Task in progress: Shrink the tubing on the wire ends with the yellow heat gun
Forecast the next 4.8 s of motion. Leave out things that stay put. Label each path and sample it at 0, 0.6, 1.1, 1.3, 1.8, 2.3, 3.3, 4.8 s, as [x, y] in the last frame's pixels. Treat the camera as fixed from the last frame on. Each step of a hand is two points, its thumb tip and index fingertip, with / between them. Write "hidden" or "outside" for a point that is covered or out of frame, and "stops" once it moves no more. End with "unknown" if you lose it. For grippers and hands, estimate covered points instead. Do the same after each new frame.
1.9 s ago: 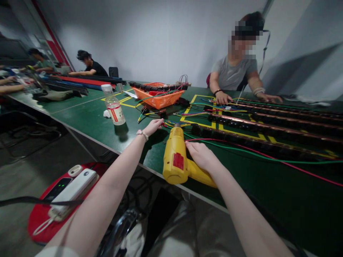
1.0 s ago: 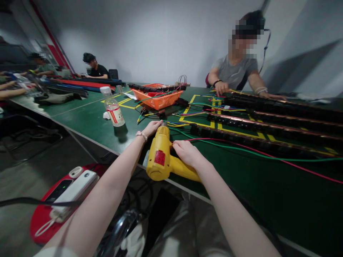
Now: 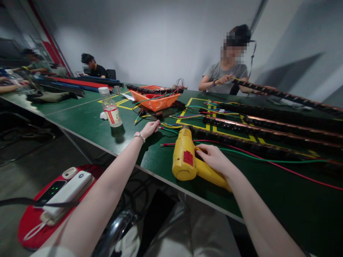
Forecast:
yellow heat gun: [190, 159] [162, 156] [160, 156] [167, 158] [188, 156] [187, 157] [162, 157] [166, 155]
right hand: [196, 150]/[192, 151] [171, 148]/[167, 149] [170, 147]/[166, 147] [174, 148]/[171, 150] [194, 149]/[190, 150] [193, 149]/[189, 150] [172, 147]/[167, 147] [175, 147]/[171, 147]

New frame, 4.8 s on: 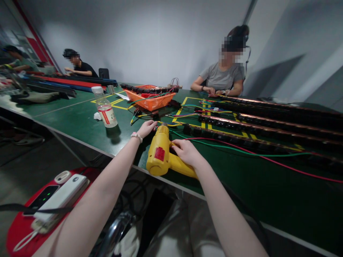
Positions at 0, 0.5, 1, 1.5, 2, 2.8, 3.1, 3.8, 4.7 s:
yellow heat gun: [163, 154] [160, 154] [173, 156] [186, 153] [173, 155] [160, 155] [173, 156] [185, 153] [160, 154]
right hand: [172, 146]/[168, 146] [169, 146]/[165, 146] [180, 147]/[175, 146] [190, 146]/[186, 146] [180, 146]/[176, 146] [169, 145]/[165, 145] [179, 146]/[174, 145] [191, 146]/[186, 145] [171, 146]/[166, 145]

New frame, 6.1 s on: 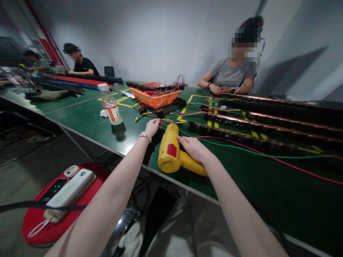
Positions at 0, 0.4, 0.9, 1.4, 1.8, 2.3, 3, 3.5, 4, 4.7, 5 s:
yellow heat gun: [174, 152] [161, 149] [172, 152] [188, 150] [187, 150] [165, 154] [162, 153] [179, 154] [190, 151] [163, 152] [161, 151]
right hand: [177, 137]/[177, 145] [165, 136]/[167, 140] [179, 139]/[179, 146] [194, 139]/[192, 144] [193, 142]/[189, 144] [172, 143]/[170, 146] [169, 142]/[168, 146] [186, 143]/[182, 144] [195, 142]/[192, 144] [169, 142]/[168, 144] [168, 143]/[166, 142]

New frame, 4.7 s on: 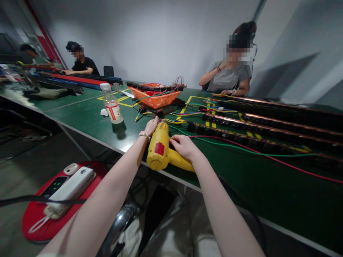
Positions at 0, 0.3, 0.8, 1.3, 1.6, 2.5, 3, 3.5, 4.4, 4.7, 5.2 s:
yellow heat gun: [163, 150] [161, 149] [175, 152] [191, 150] [190, 150] [162, 149] [174, 151] [188, 149] [165, 150] [164, 151] [169, 152]
left hand: [158, 117]/[159, 125] [159, 118]/[159, 125] [159, 120]/[159, 127] [160, 120]/[159, 128] [160, 120]/[161, 126] [161, 120]/[162, 121] [160, 119]/[162, 120] [163, 120]/[164, 122] [162, 123]/[164, 122] stops
right hand: [169, 141]/[168, 143] [168, 141]/[166, 141] [180, 143]/[176, 143] [197, 143]/[193, 143] [195, 143]/[191, 143] [170, 142]/[167, 141] [182, 142]/[178, 142] [196, 143]/[193, 143] [173, 143]/[170, 143] [173, 143]/[171, 143] [176, 143]/[172, 143]

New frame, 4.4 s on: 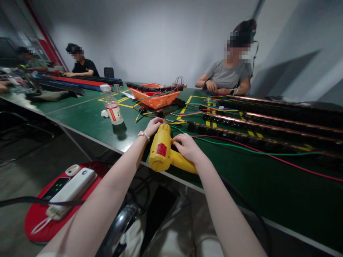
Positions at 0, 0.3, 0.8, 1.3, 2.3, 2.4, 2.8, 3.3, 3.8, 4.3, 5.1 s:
yellow heat gun: [165, 151] [165, 151] [169, 153] [183, 152] [173, 153] [168, 153] [162, 153] [162, 153] [165, 155] [168, 157] [191, 151]
left hand: [162, 123]/[164, 122] [162, 124]/[164, 122] [163, 124]/[164, 122] [162, 125]/[165, 123] [161, 119]/[164, 122] [161, 117]/[164, 122] [161, 116]/[163, 124] [160, 116]/[163, 123] [162, 117]/[163, 125] stops
right hand: [174, 143]/[171, 143] [174, 143]/[171, 144] [176, 143]/[173, 143] [190, 144]/[186, 143] [180, 144]/[176, 143] [176, 143]/[172, 143] [171, 144]/[168, 144] [171, 143]/[168, 143] [173, 146]/[169, 144] [175, 147]/[171, 144] [198, 145]/[194, 143]

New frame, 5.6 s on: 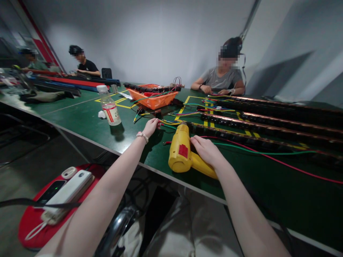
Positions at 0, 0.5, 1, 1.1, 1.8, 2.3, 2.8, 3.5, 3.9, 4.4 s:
yellow heat gun: [185, 152] [162, 151] [161, 151] [165, 152] [185, 151] [180, 151] [163, 149] [165, 152] [182, 152] [189, 153]
left hand: [159, 119]/[160, 122] [159, 117]/[160, 119] [158, 118]/[161, 121] [158, 119]/[161, 121] [158, 122]/[160, 123] [158, 123]/[160, 123] [159, 121]/[160, 125] [159, 122]/[161, 122] [159, 120]/[161, 123] [164, 127]/[165, 119]
right hand: [191, 138]/[190, 145] [170, 135]/[169, 142] [173, 137]/[171, 146] [175, 137]/[173, 144] [196, 138]/[193, 142] [186, 136]/[186, 145] [170, 135]/[172, 140] [172, 168]/[168, 146] [189, 168]/[186, 145] [197, 169]/[195, 147]

